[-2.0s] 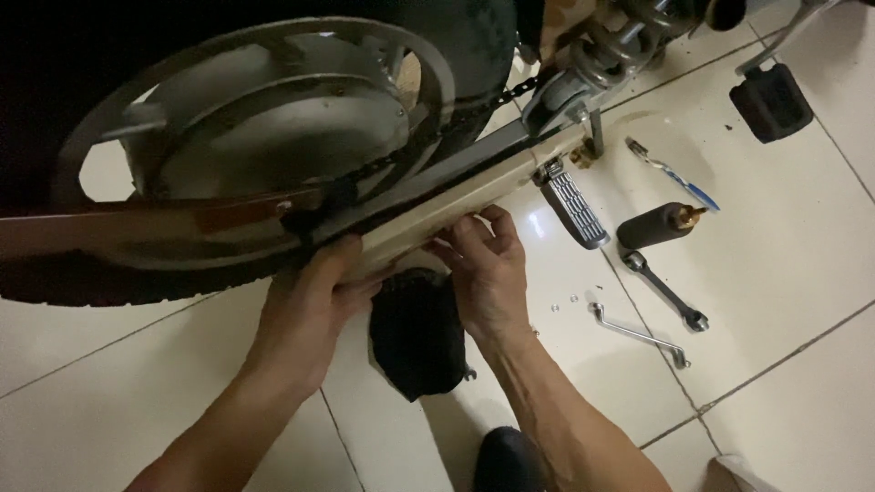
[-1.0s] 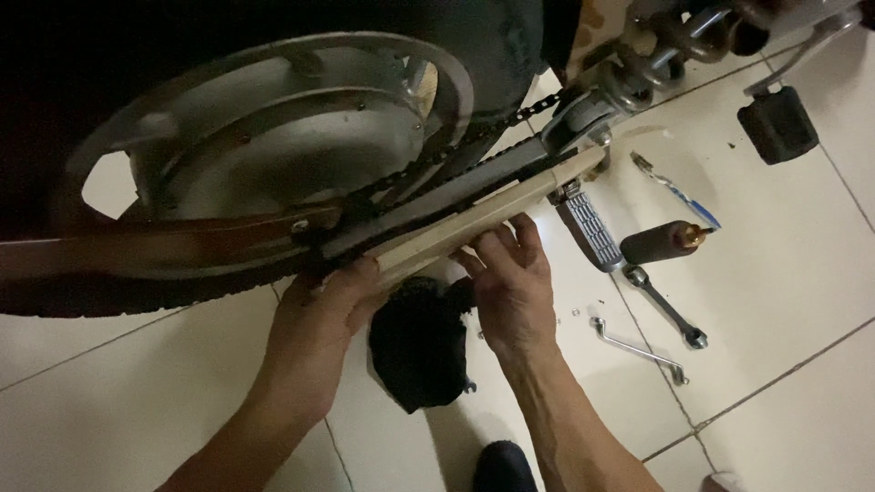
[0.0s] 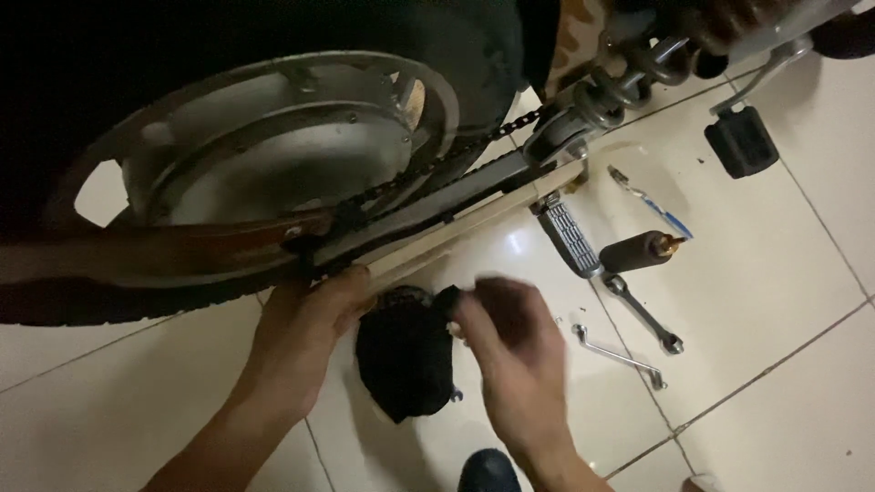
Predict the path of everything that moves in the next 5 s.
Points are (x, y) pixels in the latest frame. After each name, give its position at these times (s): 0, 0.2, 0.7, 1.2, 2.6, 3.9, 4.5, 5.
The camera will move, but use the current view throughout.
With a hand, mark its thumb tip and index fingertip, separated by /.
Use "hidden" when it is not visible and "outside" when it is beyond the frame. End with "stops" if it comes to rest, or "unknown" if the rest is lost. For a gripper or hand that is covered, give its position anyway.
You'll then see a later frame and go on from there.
long cream plastic swingarm cover: (451, 232) (453, 238) (446, 241) (443, 236) (450, 240) (445, 236) (457, 255) (450, 243)
left hand: (365, 273)/(366, 251) (364, 273)/(355, 252) (385, 261)/(380, 262) (377, 257)/(378, 263) (363, 246)/(364, 250) (357, 273)/(358, 237) (378, 302)/(364, 257) (360, 273)/(354, 238)
right hand: (459, 302)/(471, 281) (618, 224)/(621, 210) (539, 168)/(555, 158) (540, 164)/(564, 172) (554, 171)/(570, 171) (449, 244)/(448, 218) (455, 258)/(449, 238) (439, 252)/(438, 226)

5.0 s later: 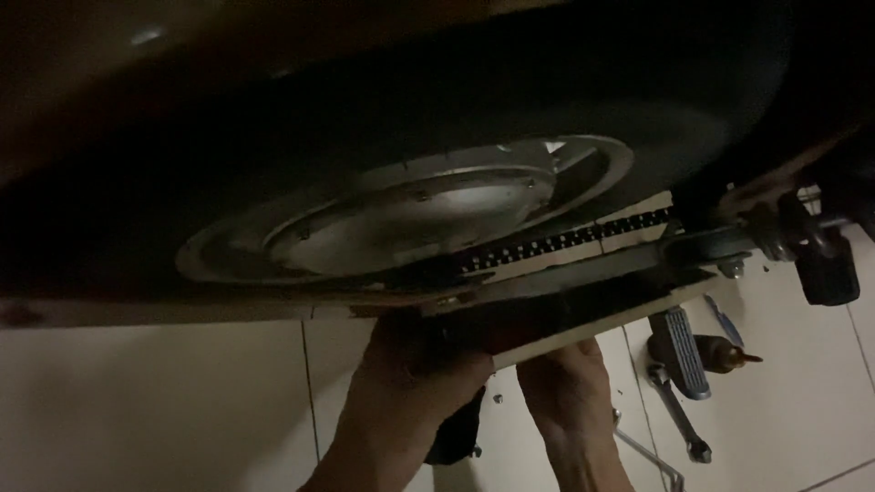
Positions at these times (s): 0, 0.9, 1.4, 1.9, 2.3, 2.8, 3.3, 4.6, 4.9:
long cream plastic swingarm cover: (567, 335) (557, 320) (561, 329) (560, 327) (575, 338) (574, 343) (568, 335) stops
left hand: (482, 355)/(460, 297) (472, 326)/(481, 314) (471, 332)/(466, 305) (485, 345)/(482, 316) (494, 343)/(481, 320) (498, 363)/(464, 342) (512, 347)/(461, 330) (487, 356)/(461, 320) (500, 361)/(466, 298)
right hand: (539, 332)/(541, 300) (559, 324)/(546, 306) (704, 411)/(702, 369) (700, 337)/(723, 285) (743, 310)/(728, 325) (728, 296)/(707, 283) (728, 292)/(712, 284) (569, 349)/(591, 299) (568, 345)/(585, 293)

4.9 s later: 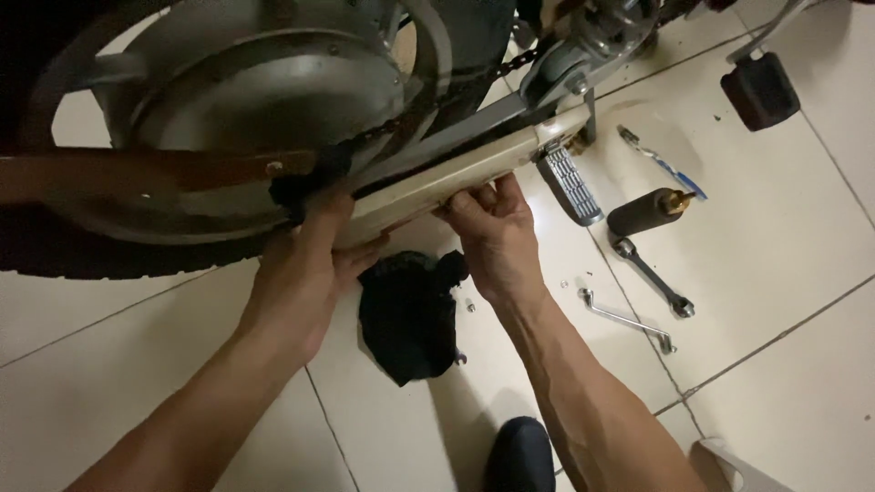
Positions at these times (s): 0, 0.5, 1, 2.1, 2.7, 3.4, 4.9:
long cream plastic swingarm cover: (440, 182) (447, 181) (445, 178) (448, 180) (445, 180) (463, 208) (447, 193)
left hand: (343, 198)/(345, 180) (357, 198)/(328, 193) (363, 186)/(364, 181) (363, 204)/(383, 212) (360, 207)/(352, 187) (374, 240)/(390, 240) (359, 213)/(359, 221)
right hand: (456, 200)/(470, 153) (463, 198)/(469, 157) (460, 196)/(476, 147) (470, 196)/(474, 156) (468, 198)/(467, 163) (679, 166)/(603, 153) (583, 123)/(568, 106)

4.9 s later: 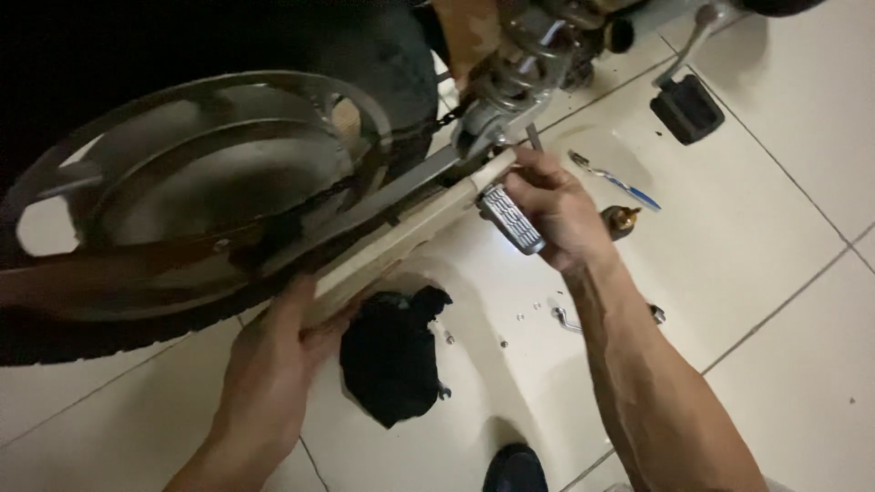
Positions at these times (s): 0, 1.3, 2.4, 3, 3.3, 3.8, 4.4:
left hand: (309, 276)/(318, 279) (298, 272)/(284, 278) (319, 250)/(282, 237) (341, 256)/(303, 242) (329, 261)/(296, 249) (329, 274)/(301, 262) (305, 266)/(289, 258)
right hand: (515, 166)/(501, 150) (503, 184)/(501, 165) (488, 188)/(490, 166) (500, 167)/(504, 148) (503, 166)/(508, 150) (495, 176)/(501, 162) (503, 180)/(500, 170)

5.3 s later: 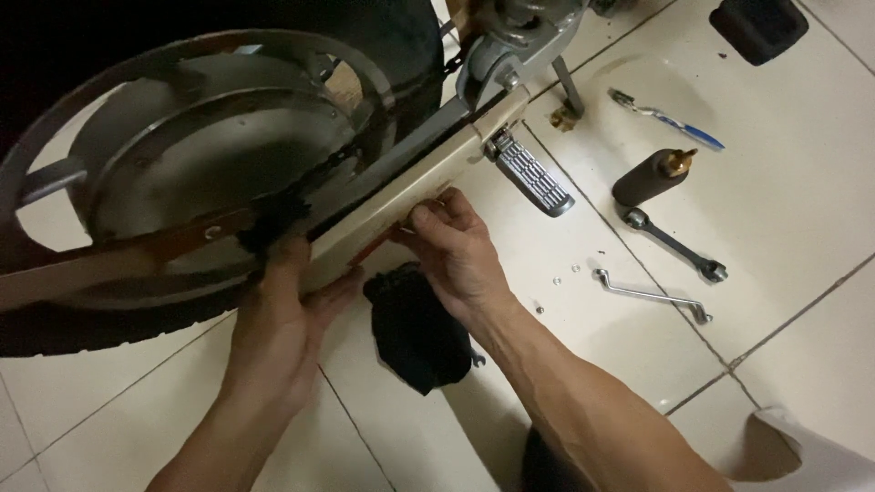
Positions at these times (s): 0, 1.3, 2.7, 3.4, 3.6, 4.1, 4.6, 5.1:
left hand: (298, 243)/(294, 224) (300, 249)/(292, 220) (301, 249)/(310, 239) (307, 254)/(318, 239) (308, 242)/(329, 243) (324, 249)/(317, 232) (306, 257)/(305, 230) (304, 242)/(324, 236)
right hand: (419, 219)/(421, 185) (416, 223)/(414, 192) (435, 270)/(443, 248) (503, 133)/(515, 90) (503, 131)/(511, 97) (508, 132)/(512, 93) stops

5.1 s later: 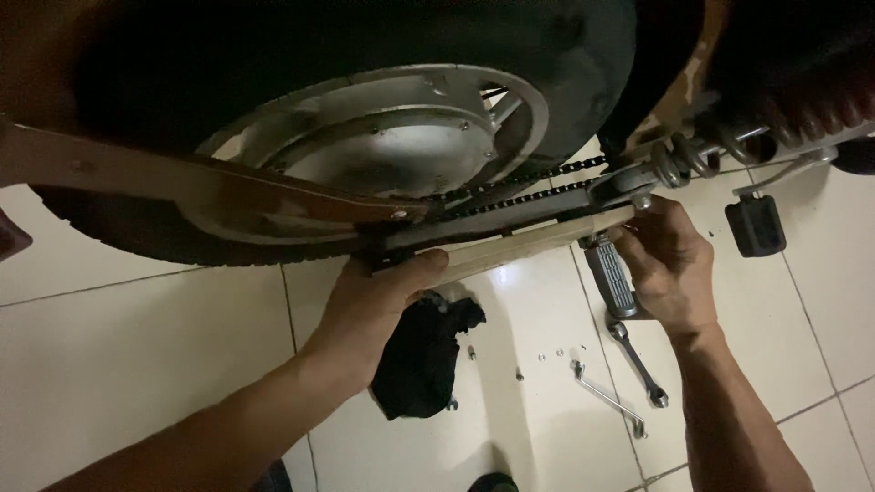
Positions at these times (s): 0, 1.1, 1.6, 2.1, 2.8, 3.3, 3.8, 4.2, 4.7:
long cream plastic swingarm cover: (506, 249) (504, 246) (505, 251) (516, 270) (529, 251) (510, 247) (519, 245) stops
left hand: (467, 256)/(432, 247) (445, 253)/(430, 231) (445, 256)/(440, 243) (458, 304)/(446, 275) (513, 269)/(507, 240) (507, 262)/(510, 249) (523, 247)/(511, 260) (523, 255)/(506, 267) (523, 263)/(508, 265)
right hand: (612, 235)/(627, 207) (507, 263)/(504, 262) (508, 267)/(509, 252) (510, 281)/(497, 246) (504, 280)/(509, 253) (500, 261)/(498, 235) (514, 254)/(509, 241) stops

